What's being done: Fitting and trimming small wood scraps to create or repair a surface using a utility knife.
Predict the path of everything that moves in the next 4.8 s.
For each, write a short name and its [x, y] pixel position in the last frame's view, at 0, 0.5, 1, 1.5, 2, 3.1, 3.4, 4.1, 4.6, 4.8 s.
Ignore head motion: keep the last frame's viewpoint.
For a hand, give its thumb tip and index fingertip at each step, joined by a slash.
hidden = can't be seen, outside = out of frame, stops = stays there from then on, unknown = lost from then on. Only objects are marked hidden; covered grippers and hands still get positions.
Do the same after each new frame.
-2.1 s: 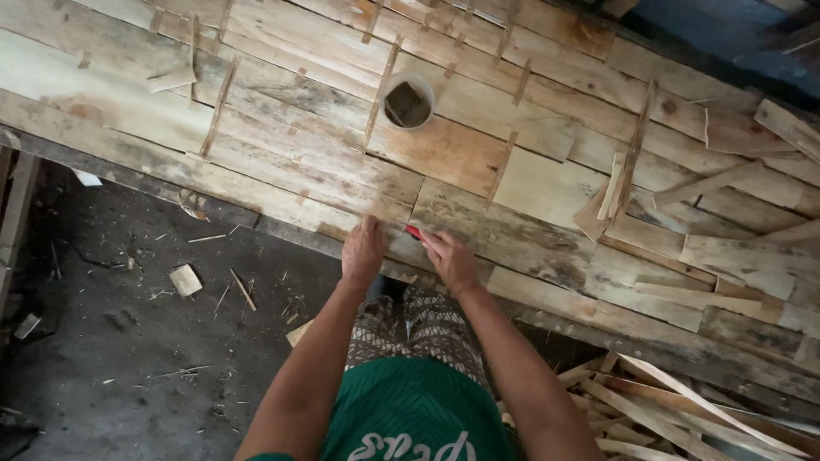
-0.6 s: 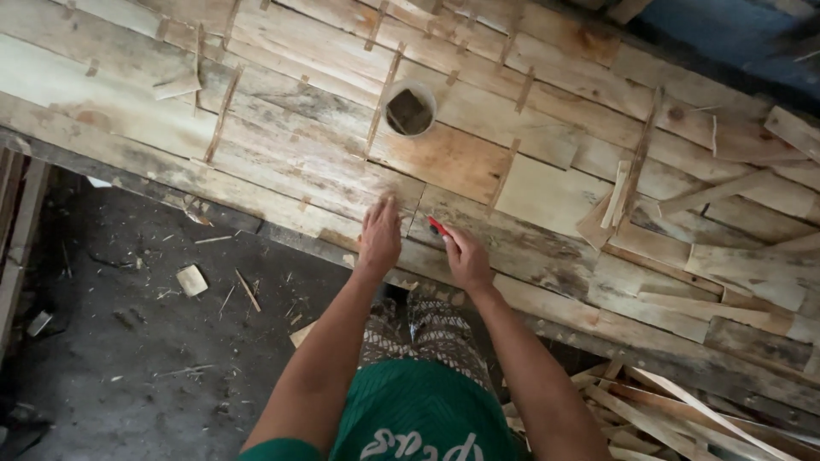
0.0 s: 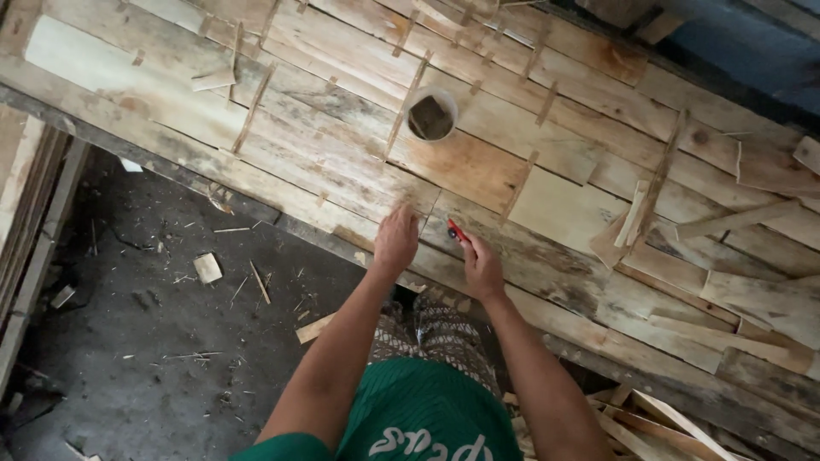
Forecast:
red utility knife: [457, 232] [537, 231] [586, 234] [591, 235] [559, 249] stops
strip of brown paper tape: hidden hidden hidden [476, 240] [473, 218] [424, 158] [409, 147] [414, 141] [409, 148] [406, 146]
left hand: [415, 217]/[411, 216] [476, 254]/[474, 249] [480, 250]/[476, 255] [479, 242]/[476, 250] [459, 236]/[461, 231] [409, 180]/[408, 193] [403, 164]/[405, 175] [402, 165]/[402, 172] [404, 158]/[411, 173] [400, 163]/[406, 177]
right hand: [465, 241]/[463, 232] [522, 233]/[535, 230] [571, 244]/[593, 234] [556, 237]/[562, 230] [482, 201]/[480, 203] [442, 129]/[446, 124] [423, 135]/[433, 131] [427, 118]/[428, 122] [410, 141]/[436, 122] [408, 136]/[436, 118]

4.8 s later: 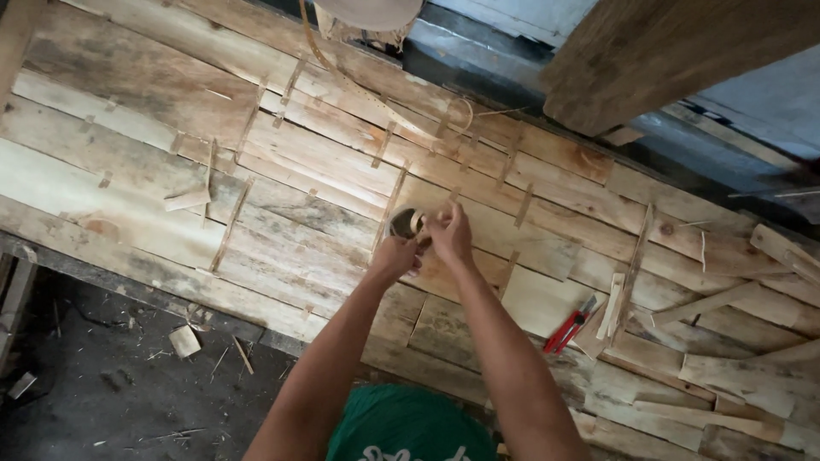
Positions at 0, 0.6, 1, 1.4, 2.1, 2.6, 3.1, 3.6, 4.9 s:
strip of brown paper tape: [420, 225] [432, 219] [416, 219] [424, 226] [425, 230] [421, 224] [420, 223] [411, 223] [408, 243]
left hand: [415, 241]/[420, 254] [413, 243]/[419, 258] [422, 233]/[426, 248] [420, 238]/[423, 253] [400, 244]/[407, 259] [412, 241]/[417, 257] [415, 241]/[413, 259] [412, 237]/[413, 258] [395, 269]/[402, 279]
right hand: [423, 217]/[448, 198] [450, 202]/[470, 206] [428, 222]/[446, 209] [429, 226]/[448, 209] [464, 200]/[462, 220] [437, 214]/[461, 214] [412, 229]/[445, 205] [409, 234]/[441, 213] [418, 217]/[441, 206]

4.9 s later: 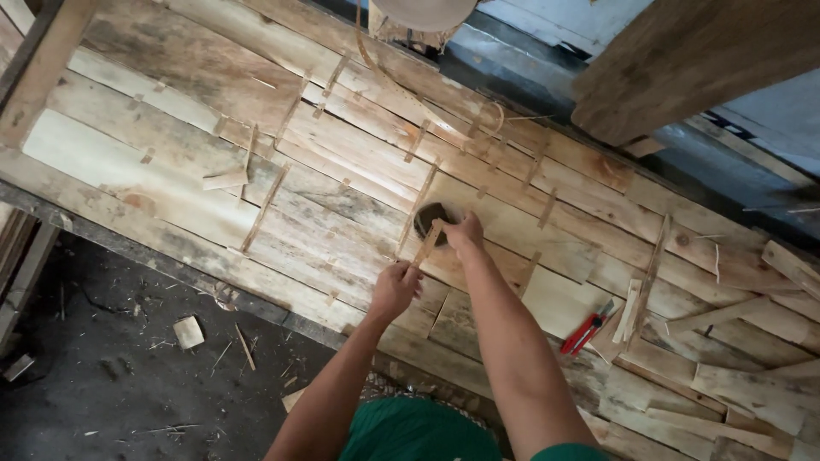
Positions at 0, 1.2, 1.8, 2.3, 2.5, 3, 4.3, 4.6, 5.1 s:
strip of brown paper tape: [427, 245] [402, 255] [399, 251] [400, 249] [402, 248] [404, 248] [482, 280] [473, 300] [451, 314]
left hand: [414, 267]/[420, 278] [369, 290]/[374, 305] [363, 291]/[367, 306] [365, 293]/[369, 309] [367, 295]/[372, 310] [369, 295]/[373, 312] [437, 329]/[435, 332] [439, 354]/[433, 353] [425, 369]/[419, 374]
right hand: [437, 221]/[459, 212] [435, 213]/[458, 210] [434, 207]/[455, 196] [437, 216]/[444, 210] [438, 215]/[447, 208] [441, 206]/[447, 206] [520, 237]/[526, 238] [503, 254]/[508, 255] [478, 264]/[483, 266]

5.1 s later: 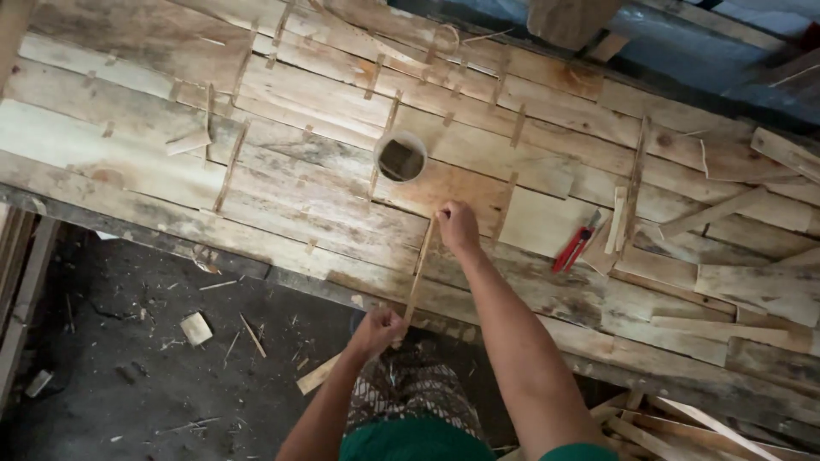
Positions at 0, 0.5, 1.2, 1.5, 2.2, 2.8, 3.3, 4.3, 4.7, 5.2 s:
left hand: [402, 324]/[397, 331] [408, 317]/[407, 327] [411, 317]/[407, 323] [411, 316]/[407, 323] [401, 272]/[390, 275] [412, 257]/[429, 226] stops
right hand: [437, 212]/[443, 213] [440, 207]/[445, 209] [441, 209]/[447, 210] [443, 210]/[448, 210] [444, 209]/[454, 210] [441, 213]/[452, 213] [440, 212]/[454, 213] [441, 212]/[457, 223] stops

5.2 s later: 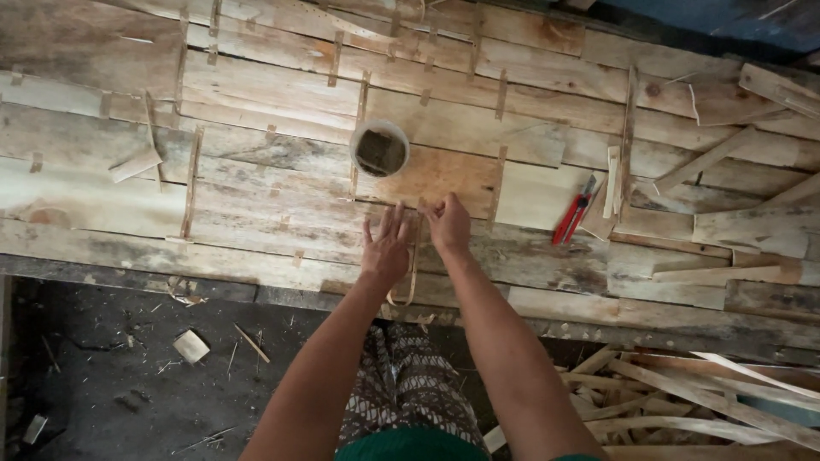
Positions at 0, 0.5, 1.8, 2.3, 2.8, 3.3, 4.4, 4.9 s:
left hand: [403, 247]/[409, 215] [403, 249]/[408, 214] [403, 249]/[407, 215] [404, 249]/[406, 216] [403, 248]/[406, 214] [405, 248]/[405, 227] [400, 305]/[403, 301] [408, 312]/[407, 319]

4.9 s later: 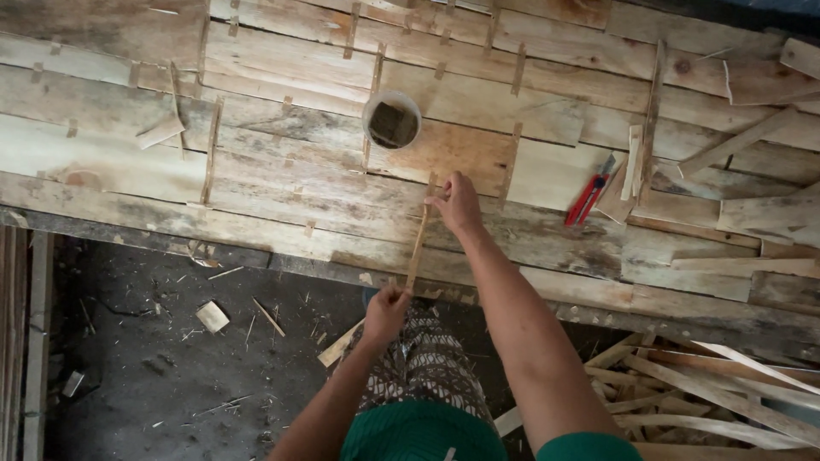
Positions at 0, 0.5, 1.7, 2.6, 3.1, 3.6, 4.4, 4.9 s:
right hand: [425, 199]/[448, 189] [426, 195]/[447, 186] [422, 207]/[445, 199] [424, 220]/[443, 215] [421, 228]/[441, 212] [415, 238]/[437, 204] [418, 248]/[434, 217] [409, 246]/[433, 207]

